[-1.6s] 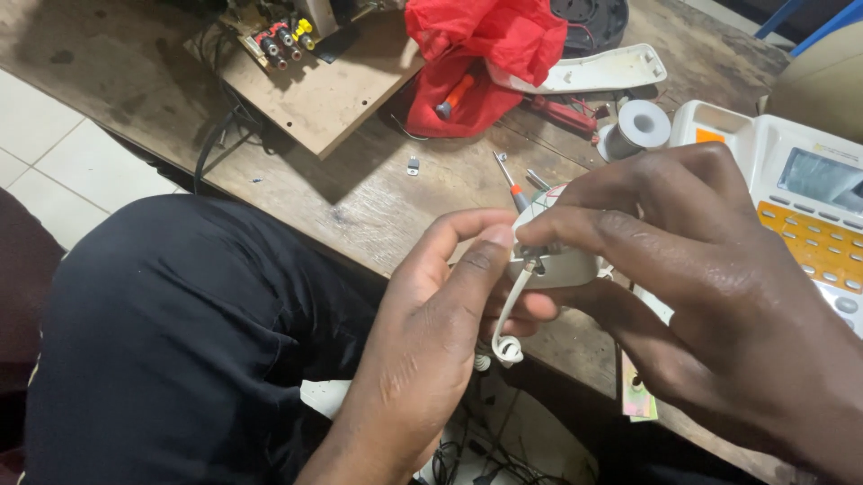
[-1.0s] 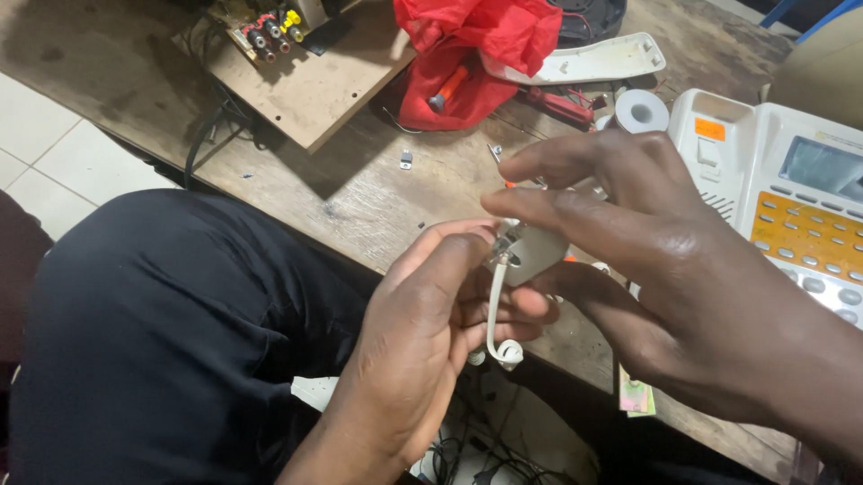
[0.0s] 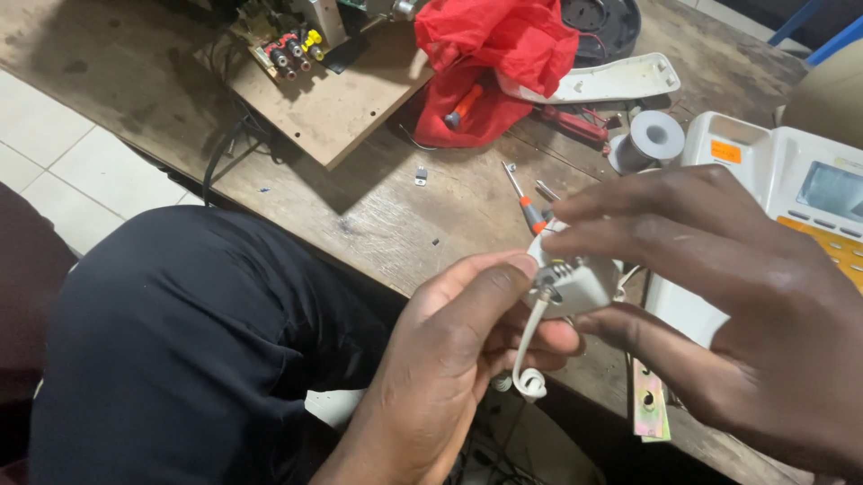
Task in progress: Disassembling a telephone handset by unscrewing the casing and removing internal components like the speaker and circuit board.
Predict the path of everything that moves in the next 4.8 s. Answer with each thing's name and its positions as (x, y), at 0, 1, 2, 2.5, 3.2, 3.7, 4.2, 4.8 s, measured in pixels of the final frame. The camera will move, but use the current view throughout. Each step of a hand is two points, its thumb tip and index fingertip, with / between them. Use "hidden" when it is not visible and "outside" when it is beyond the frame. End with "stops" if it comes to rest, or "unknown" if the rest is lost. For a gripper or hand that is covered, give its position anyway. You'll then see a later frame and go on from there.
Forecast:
open white telephone handset shell: (577, 269) (573, 246) (574, 249) (562, 236) (594, 231) (599, 240) (605, 251) (611, 247)
white coiled handset cord: (529, 381) (501, 386) (493, 392) (455, 343) (545, 319) (544, 318) (549, 317) (518, 315)
left hand: (520, 260)/(551, 265) (521, 307)/(551, 300) (529, 291)/(580, 277) (471, 325)/(486, 304) (512, 267)/(522, 268) (523, 251)/(530, 267) (533, 253)/(542, 263) (572, 294)/(567, 292)
right hand: (576, 314)/(545, 241) (531, 357)/(548, 326) (540, 362)/(540, 293) (536, 335)/(529, 282) (586, 293)/(596, 222) (593, 308)/(595, 238) (584, 321)/(593, 248) (593, 308)/(611, 244)

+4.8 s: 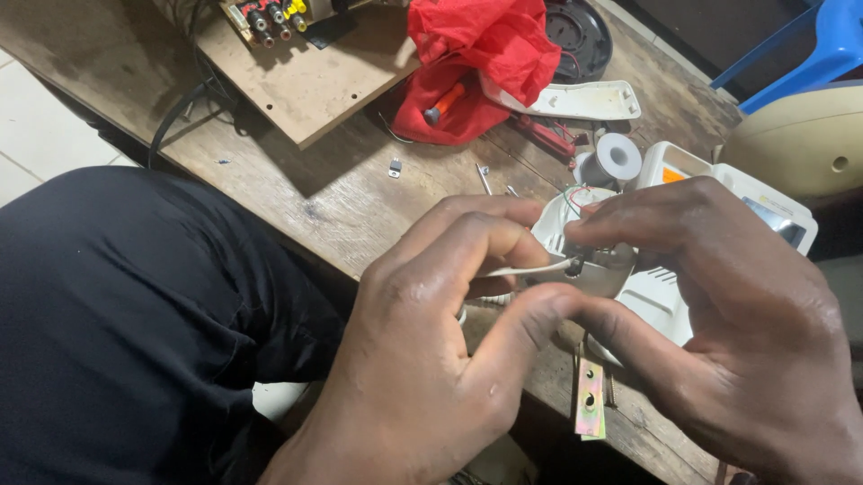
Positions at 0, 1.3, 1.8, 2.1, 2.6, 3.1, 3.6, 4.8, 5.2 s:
open white telephone handset shell: (583, 238) (545, 239) (554, 235) (550, 239) (548, 245) (547, 237) stops
white coiled handset cord: (492, 296) hidden hidden (454, 364) (448, 373) (451, 371) (454, 368) (466, 373) (465, 371)
left hand: (546, 278)/(540, 277) (495, 294)/(502, 255) (493, 281)/(497, 260) (488, 280)/(497, 264) (477, 285)/(499, 280) (479, 291)/(494, 283) stops
right hand: (558, 297)/(579, 238) (508, 316)/(518, 273) (519, 302)/(527, 291) (511, 306)/(523, 297) (513, 318)/(517, 309) (513, 315)/(520, 313) (504, 306)/(517, 292) (531, 306)/(502, 289) (534, 314)/(505, 293)

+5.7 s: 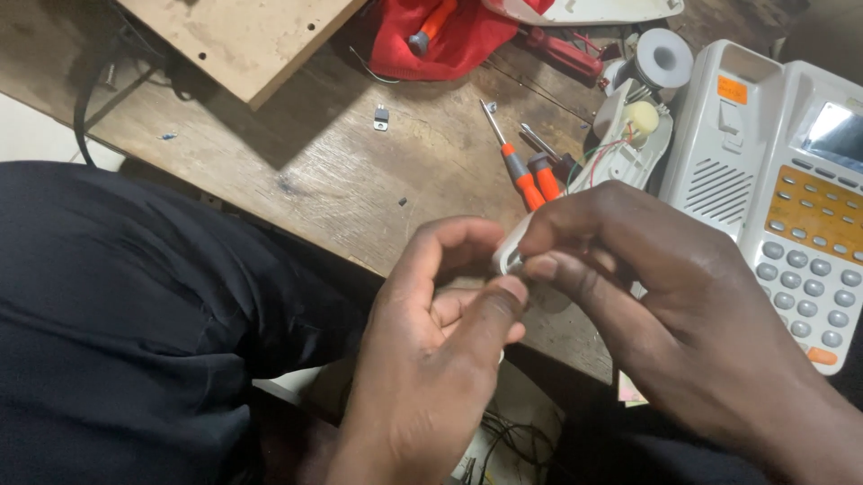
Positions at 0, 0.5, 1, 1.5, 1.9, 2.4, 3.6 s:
open white telephone handset shell: (593, 182) (598, 186) (577, 186) (573, 186) (567, 205) (593, 214) (573, 188)
white coiled handset cord: (475, 340) (458, 321) (485, 324) (506, 322) (501, 322) (526, 332) (483, 374)
left hand: (506, 281)/(501, 237) (485, 290)/(506, 261) (528, 322)/(488, 233) (543, 317)/(509, 231) (552, 317)/(515, 238) (545, 332)/(535, 241) (507, 261)/(525, 275)
right hand: (546, 264)/(520, 257) (552, 280)/(512, 251) (593, 286)/(498, 268) (590, 276)/(518, 243) (582, 271)/(549, 251) (590, 279)/(593, 282) (559, 307)/(538, 254)

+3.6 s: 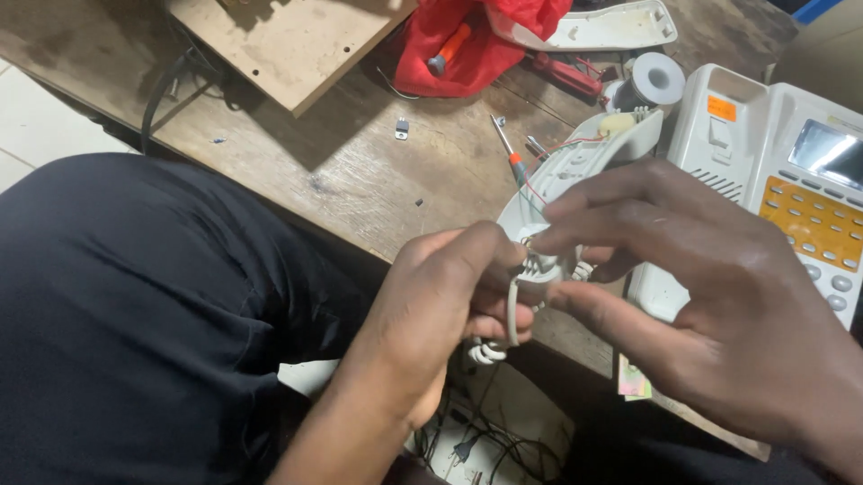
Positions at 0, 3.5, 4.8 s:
open white telephone handset shell: (569, 186) (534, 177) (534, 188)
white coiled handset cord: (488, 352) hidden (530, 349)
left hand: (511, 250)/(527, 266) (553, 258)/(557, 250) (533, 261)/(559, 254)

